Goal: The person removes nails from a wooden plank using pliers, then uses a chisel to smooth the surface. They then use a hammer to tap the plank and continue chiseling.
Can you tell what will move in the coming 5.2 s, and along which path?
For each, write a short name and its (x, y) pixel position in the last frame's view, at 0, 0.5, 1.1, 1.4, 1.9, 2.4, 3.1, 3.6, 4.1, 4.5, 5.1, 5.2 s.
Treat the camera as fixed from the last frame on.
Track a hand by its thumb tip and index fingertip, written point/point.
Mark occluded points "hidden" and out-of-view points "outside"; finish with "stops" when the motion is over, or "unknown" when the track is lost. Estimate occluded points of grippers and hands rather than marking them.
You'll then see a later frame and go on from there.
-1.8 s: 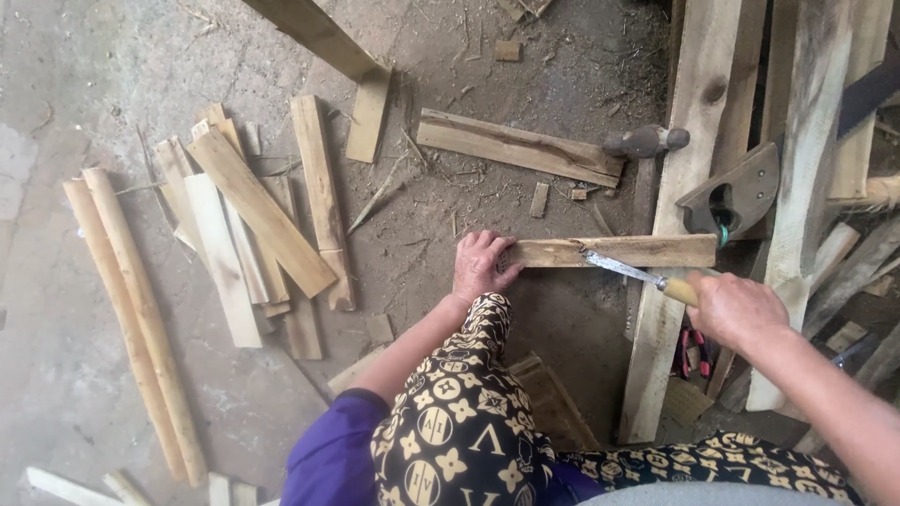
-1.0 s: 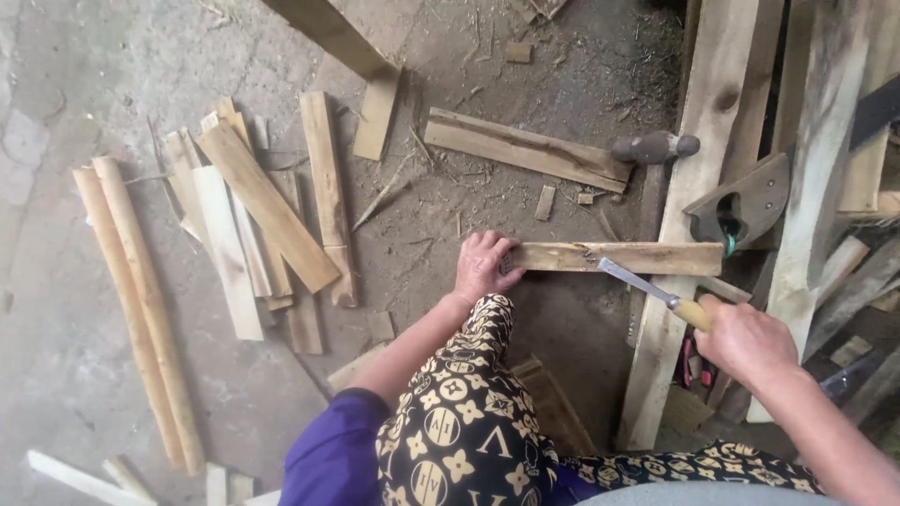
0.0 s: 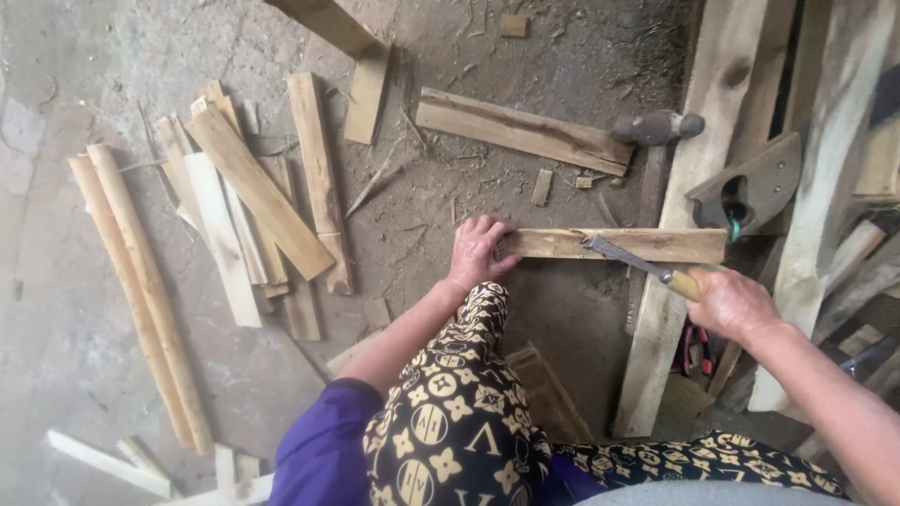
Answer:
short wooden plank with a dark knot: (610, 245) (614, 240) (622, 241) (621, 227) (576, 189) (591, 220) (577, 213) (565, 219) (540, 222) (571, 238) (595, 244) (594, 247)
chisel with wooden handle: (661, 274) (656, 280) (737, 299) (720, 297) (721, 289) (750, 302) stops
hammer with dark handle: (654, 169) (654, 169) (654, 169) (654, 169) (654, 169) (654, 169) (654, 169) (670, 181) (669, 182) (657, 244) (633, 270) (637, 286)
left hand: (517, 257)/(512, 226) (518, 258)/(514, 228) (622, 243)/(622, 216) (636, 241)/(640, 222) (582, 188)/(573, 155) (574, 207)/(562, 119) (519, 205)/(550, 165) (519, 207)/(529, 180) (487, 204)/(493, 182) (567, 231)/(554, 205) (601, 222)/(581, 203) (605, 222)/(584, 201)
right hand: (699, 295)/(697, 304) (677, 313)/(681, 313) (709, 321)/(729, 334) (698, 322)/(713, 325) (697, 308)/(711, 308) (658, 252)/(676, 240) (655, 209)/(681, 181) (634, 207)/(660, 181) (646, 215)/(667, 181) (631, 281)/(621, 274) (613, 304)/(613, 292) (615, 309)/(614, 296)

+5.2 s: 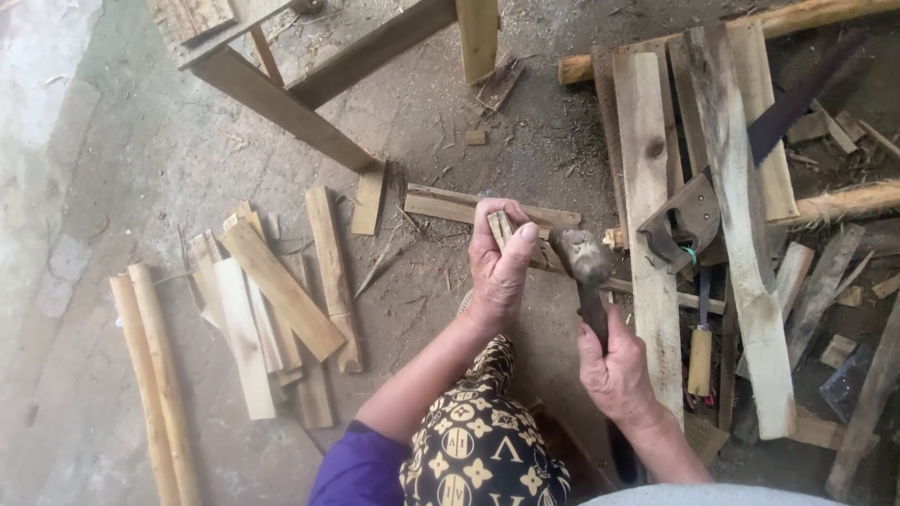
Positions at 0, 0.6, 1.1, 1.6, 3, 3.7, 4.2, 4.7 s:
short wooden plank with a dark knot: (534, 245) (518, 232) (524, 203) (528, 202) (517, 214) (505, 231) (516, 226) (466, 232)
hammer with dark handle: (592, 301) (579, 303) (586, 275) (591, 250) (583, 290) (579, 272) (594, 291) (588, 316)
left hand: (536, 223)/(523, 215) (510, 209)/(506, 204) (509, 134)/(520, 153) (511, 118)/(521, 144) (484, 130)/(494, 145) (456, 144)/(469, 156) (476, 161)/(499, 168) (397, 180)/(426, 173)
right hand: (578, 321)/(577, 315) (569, 328)/(573, 315) (575, 291)/(576, 292) (576, 271)/(583, 264) (566, 306)/(566, 302) (568, 287)/(572, 293) (586, 312)/(593, 308) (586, 336)/(599, 319)

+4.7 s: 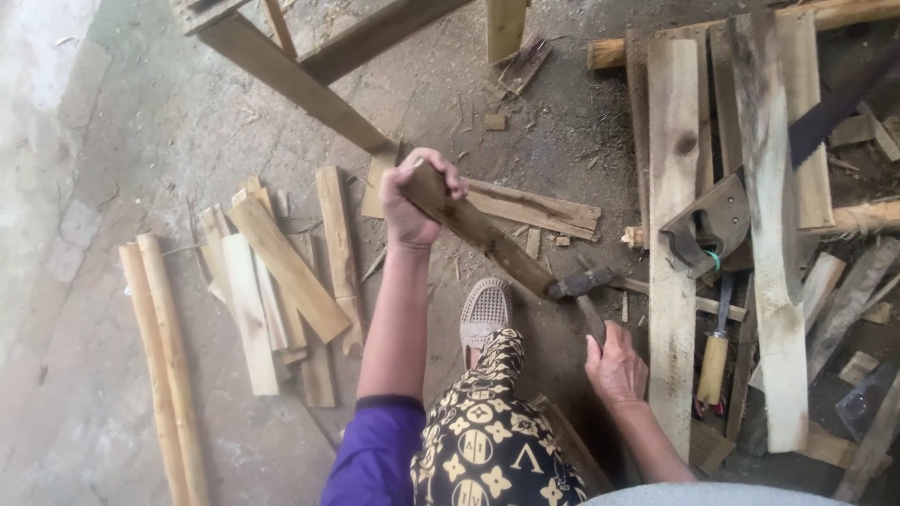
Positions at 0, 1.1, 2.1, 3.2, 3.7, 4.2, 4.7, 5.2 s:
short wooden plank with a dark knot: (478, 229) (499, 227) (522, 260) (517, 263) (517, 276) (539, 248) (540, 243) (537, 250)
hammer with dark handle: (593, 320) (630, 329) (573, 289) (563, 300) (561, 313) (600, 303) (606, 305) (607, 309)
left hand: (411, 171)/(442, 165) (469, 114)/(486, 129) (490, 157)/(503, 174) (488, 158)/(498, 173) (493, 165)/(501, 180) (559, 134)/(535, 159) (512, 150)/(514, 161) (483, 180)/(508, 165)
right hand: (589, 340)/(604, 324) (622, 345)/(614, 361) (568, 319)/(571, 317) (555, 324)/(560, 321) (557, 333)/(563, 327) (607, 320)/(595, 330) (609, 323)/(597, 334) (598, 334)/(613, 327)

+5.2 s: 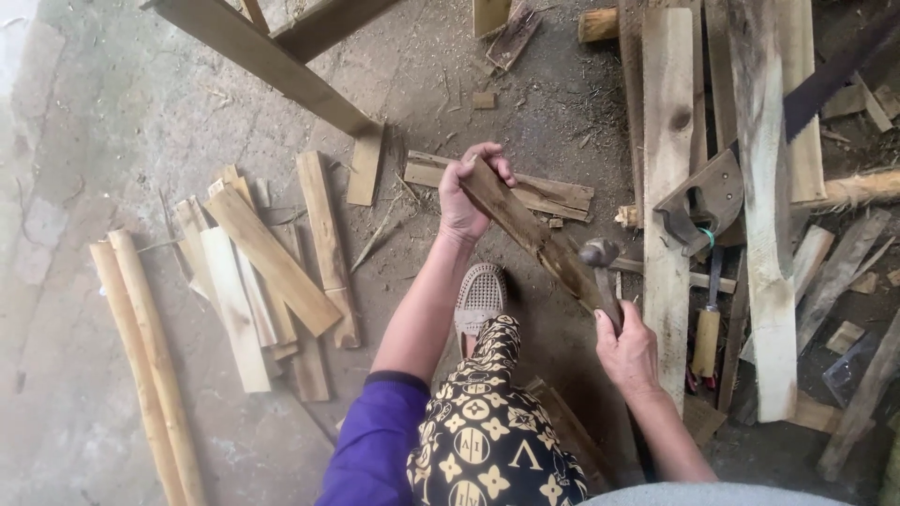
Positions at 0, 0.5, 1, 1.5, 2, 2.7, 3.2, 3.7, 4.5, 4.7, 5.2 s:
short wooden plank with a dark knot: (532, 236) (517, 188) (594, 153) (482, 233) (492, 251) (521, 227) (522, 223) (567, 174) (681, 145) stops
chisel with wooden handle: (710, 309) (710, 309) (710, 309) (715, 317) (571, 316) (548, 311) (550, 301) (594, 287) (654, 251) (650, 248) (645, 244)
hammer with dark handle: (606, 292) (614, 271) (620, 278) (574, 296) stops
left hand: (472, 165)/(497, 148) (463, 137)/(480, 119) (559, 104)/(565, 94) (401, 244)/(410, 215) (433, 307)/(443, 281) (501, 294)/(478, 264) (500, 289)/(487, 249) (528, 262)/(516, 216) (609, 215)/(601, 172) (604, 214)/(597, 179) (593, 211)/(597, 181)
right hand: (596, 316)/(612, 307) (591, 291)/(606, 278) (589, 305)/(597, 285) (695, 349)/(717, 353) (592, 354)/(593, 316) (564, 351)/(566, 311) (556, 334)/(563, 303) (589, 333)/(611, 300) (650, 291)/(663, 252) (647, 285)/(662, 247) (636, 273)/(658, 240)

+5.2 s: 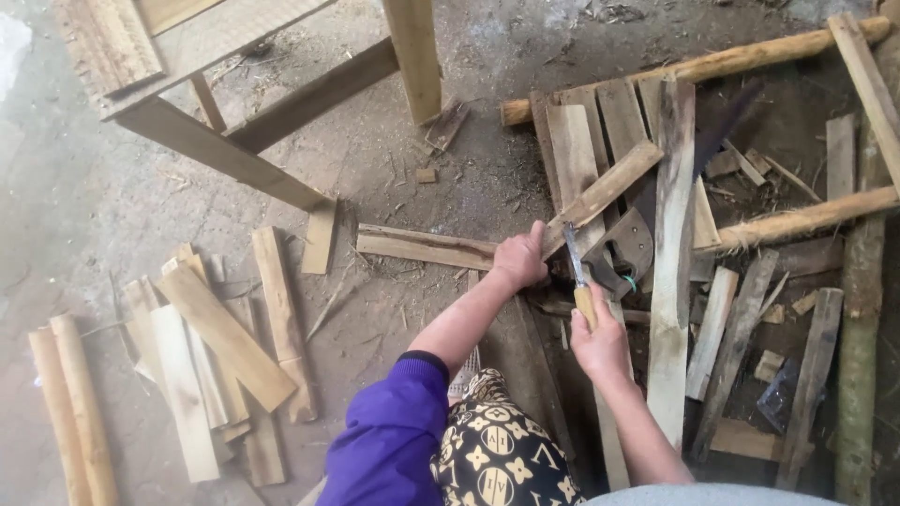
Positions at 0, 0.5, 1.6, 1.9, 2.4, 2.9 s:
chisel with wooden handle: (581, 285) (598, 270) (572, 283) (579, 283) (597, 273) (597, 243)
right hand: (576, 310)/(591, 280) (598, 296)/(606, 267) (565, 308)/(583, 290) (579, 309)/(594, 281) (599, 304)/(607, 273) (606, 266)/(615, 253)

